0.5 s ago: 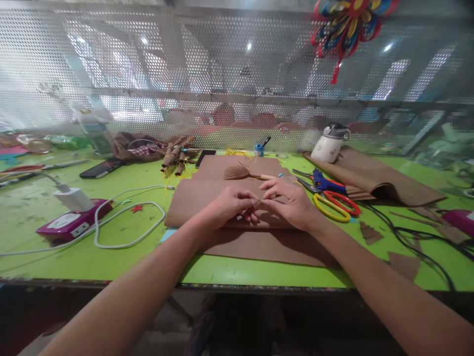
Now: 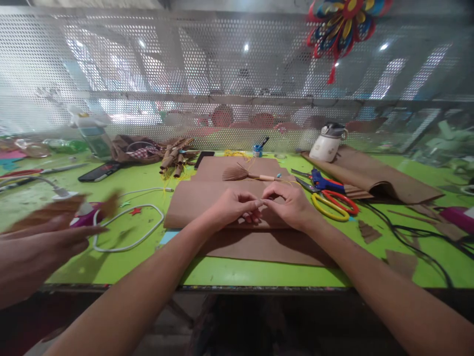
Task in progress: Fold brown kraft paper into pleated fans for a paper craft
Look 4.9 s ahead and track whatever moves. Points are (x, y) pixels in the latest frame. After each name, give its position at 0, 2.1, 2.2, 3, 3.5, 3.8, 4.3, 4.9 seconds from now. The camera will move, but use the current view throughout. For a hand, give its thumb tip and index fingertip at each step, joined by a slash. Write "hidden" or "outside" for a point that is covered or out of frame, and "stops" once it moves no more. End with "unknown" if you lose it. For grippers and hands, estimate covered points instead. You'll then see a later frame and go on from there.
narrow pleated kraft paper strip: (259, 203) hidden (256, 207) (243, 208) (245, 207) (244, 208) (244, 203) (243, 202)
small pleated kraft paper offcut: hidden (204, 197) (231, 191) hidden hidden hidden hidden hidden
right hand: (263, 200)/(263, 202) (206, 201)/(206, 203) (232, 188)/(230, 189) outside outside outside outside outside

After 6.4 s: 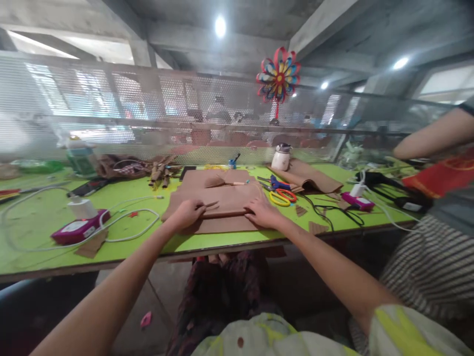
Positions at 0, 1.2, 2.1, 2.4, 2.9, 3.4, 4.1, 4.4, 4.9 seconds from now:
wide pleated kraft paper scrap: (317, 228) (317, 228) (317, 228) (317, 228) (317, 228) (296, 238) hidden hidden hidden
left hand: (208, 207)/(205, 214) (217, 210)/(215, 212) stops
right hand: (246, 215)/(244, 210) (264, 199)/(261, 195) unknown

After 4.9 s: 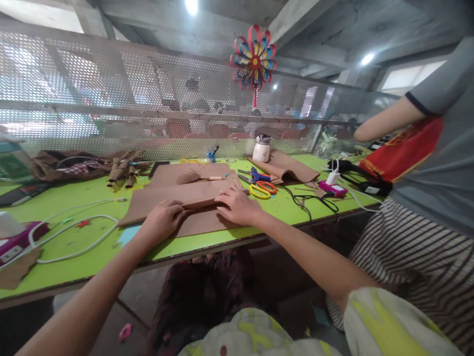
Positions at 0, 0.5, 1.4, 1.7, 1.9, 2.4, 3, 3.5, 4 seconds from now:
folded stack of kraft paper: (187, 198) (194, 195) (194, 194) (195, 197) (197, 196) (199, 194) (198, 185) (193, 201) (190, 197)
flat kraft paper sheet: (209, 222) (209, 222) (203, 227) (201, 233) (202, 235) (200, 237) (191, 219) (214, 221) (213, 221)
left hand: (188, 212)/(187, 215) (178, 204)/(178, 208) (173, 203)/(174, 206) (174, 208)/(175, 212) (175, 207)/(176, 211) (173, 203)/(174, 206) (171, 192)/(172, 195) (174, 218)/(176, 223) (182, 206)/(177, 218)
right hand: (220, 208)/(218, 204) (222, 196)/(220, 196) (251, 230)/(246, 223) (255, 228)/(247, 227) (261, 226)/(247, 225) (258, 234)/(244, 232) (242, 216)/(232, 211) (261, 223)/(243, 215) (256, 219)/(245, 217)

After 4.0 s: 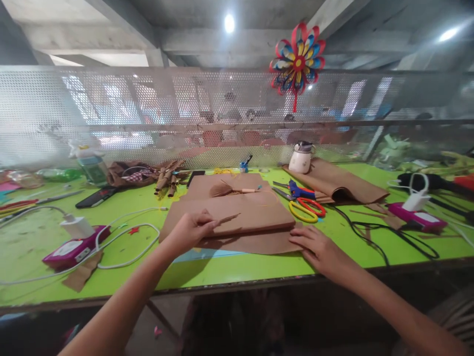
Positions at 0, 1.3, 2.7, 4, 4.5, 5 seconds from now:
narrow pleated kraft paper strip: (227, 220) (254, 224) (253, 217) (253, 250) (253, 231) (251, 227)
folded stack of kraft paper: (230, 217) (220, 215) stops
left hand: (219, 223)/(214, 236) (252, 228)/(252, 231) (243, 222)/(242, 237) (244, 252)/(245, 253) (231, 242)/(236, 222) (227, 241)/(236, 230)
right hand: (303, 246)/(288, 241) (257, 224)/(258, 229) (267, 208)/(262, 205) (264, 251)/(264, 258) (262, 232)/(257, 229) (261, 229)/(255, 226)

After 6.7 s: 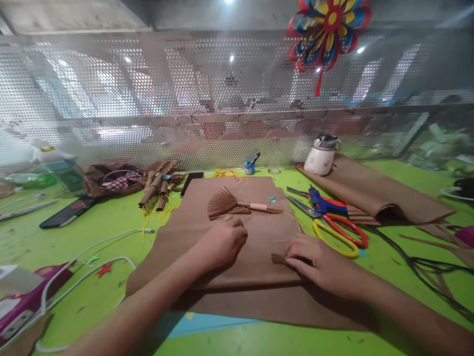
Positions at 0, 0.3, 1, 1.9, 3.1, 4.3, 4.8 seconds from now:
narrow pleated kraft paper strip: (281, 259) (281, 254) (261, 254) (271, 242) (269, 243) (273, 264) (268, 256)
left hand: (247, 235)/(245, 245) (254, 239)/(251, 246) (257, 257)/(253, 270) (267, 263)/(268, 284) (269, 266)/(269, 283) (264, 266)/(263, 281) (263, 262)/(261, 275)
right hand: (290, 260)/(291, 268) (290, 254)/(291, 264) (271, 249)/(268, 245) (266, 251)/(268, 261) (268, 262)/(262, 256) (268, 267)/(258, 269) (268, 267)/(257, 271)

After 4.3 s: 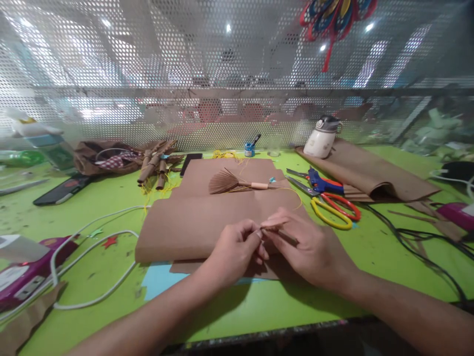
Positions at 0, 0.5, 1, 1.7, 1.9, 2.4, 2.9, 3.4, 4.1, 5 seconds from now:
narrow pleated kraft paper strip: (276, 230) (271, 223) (266, 237) (274, 214) (272, 213) (262, 207) (234, 195) (224, 192) (226, 186) (245, 206)
folded kraft paper fan segment: (237, 191) (237, 191) (237, 191) (237, 191) (237, 191) (237, 191) (242, 191) (247, 190) (240, 196) (255, 206)
left hand: (266, 233)/(265, 246) (266, 230)/(264, 241) (262, 235)/(261, 246) (268, 230)/(273, 240) (269, 231)/(271, 239) (259, 222)/(256, 228) (239, 208)/(235, 213) (235, 210)/(228, 213) (236, 204)/(240, 206) (250, 222)/(256, 223)
right hand: (271, 232)/(261, 234) (271, 232)/(261, 236) (266, 237)/(253, 236) (276, 224)/(266, 214) (277, 225)/(266, 215) (269, 200)/(264, 204) (244, 195)/(247, 193) (259, 191)/(265, 193) (253, 213)/(253, 208) (254, 210)/(254, 211)

